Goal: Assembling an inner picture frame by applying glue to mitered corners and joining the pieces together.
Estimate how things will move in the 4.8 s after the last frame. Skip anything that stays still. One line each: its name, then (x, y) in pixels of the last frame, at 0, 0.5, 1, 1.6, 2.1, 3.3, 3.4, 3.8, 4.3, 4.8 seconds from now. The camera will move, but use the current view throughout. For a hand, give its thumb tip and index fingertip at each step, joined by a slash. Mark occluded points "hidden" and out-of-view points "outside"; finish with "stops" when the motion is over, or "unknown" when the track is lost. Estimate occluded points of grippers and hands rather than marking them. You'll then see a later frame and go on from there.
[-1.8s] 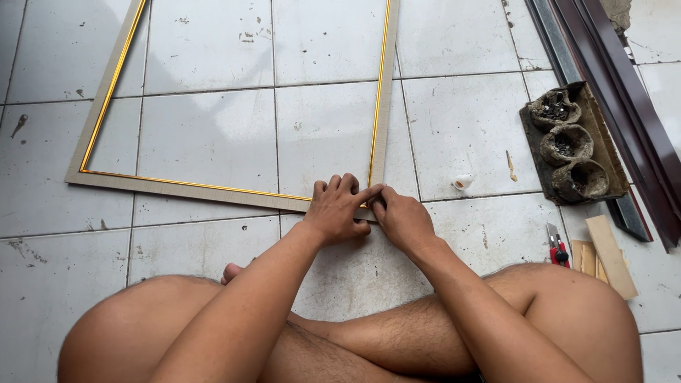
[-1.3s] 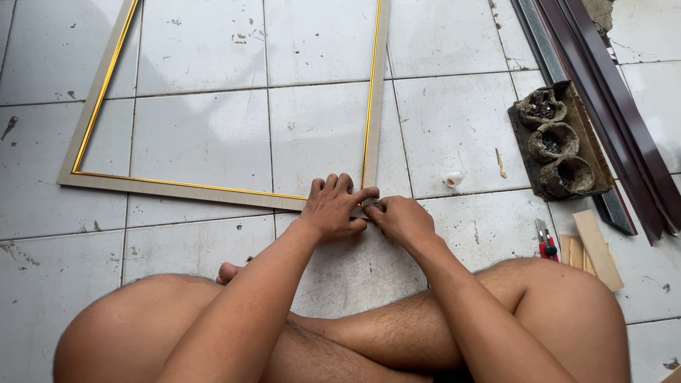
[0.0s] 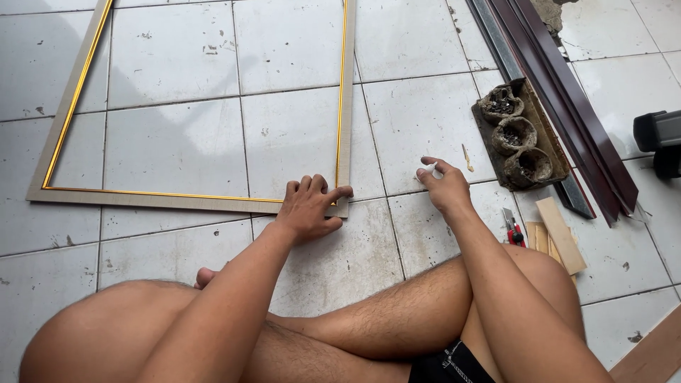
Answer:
small white glue bottle: (428, 171) (365, 217) (363, 225) (363, 225) (364, 222) (411, 172) (413, 174) stops
right hand: (422, 174)/(427, 163) (363, 227)/(366, 219) (363, 235)/(368, 228) (362, 234)/(366, 227) (361, 230)/(364, 223) (409, 181)/(411, 166) (410, 184)/(411, 170) (402, 191)/(410, 189) (350, 212)/(370, 226) (346, 217)/(368, 227)

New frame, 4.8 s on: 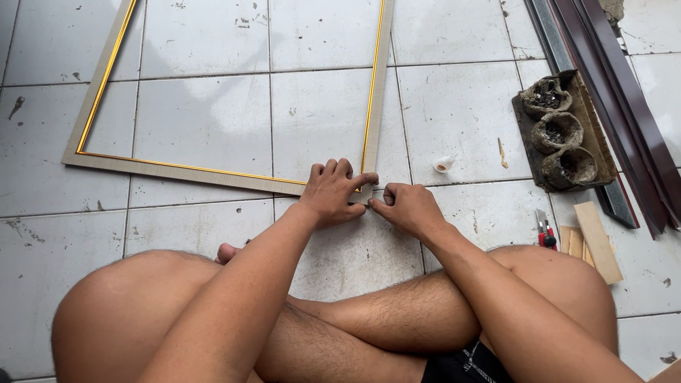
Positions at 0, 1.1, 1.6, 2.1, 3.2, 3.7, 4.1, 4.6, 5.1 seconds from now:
right hand: (372, 200)/(393, 213) (369, 199)/(394, 212) (369, 197)/(393, 211) (371, 186)/(392, 211) (379, 181)/(390, 209) (392, 195)/(378, 201) (390, 195)/(376, 193) stops

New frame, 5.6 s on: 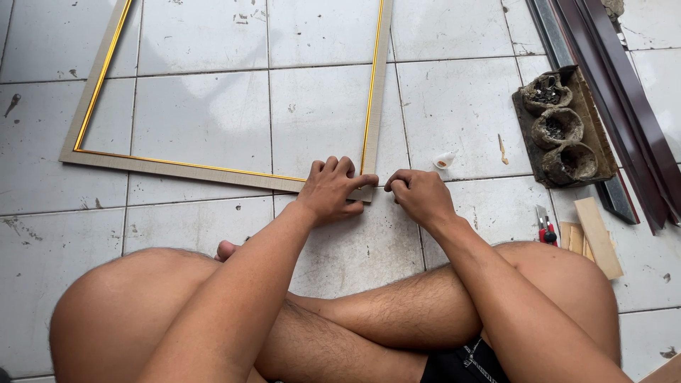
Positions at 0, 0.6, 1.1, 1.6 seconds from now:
left hand: (357, 202)/(374, 177) (369, 203)/(368, 192) (369, 200)/(365, 190) (373, 188)/(367, 166)

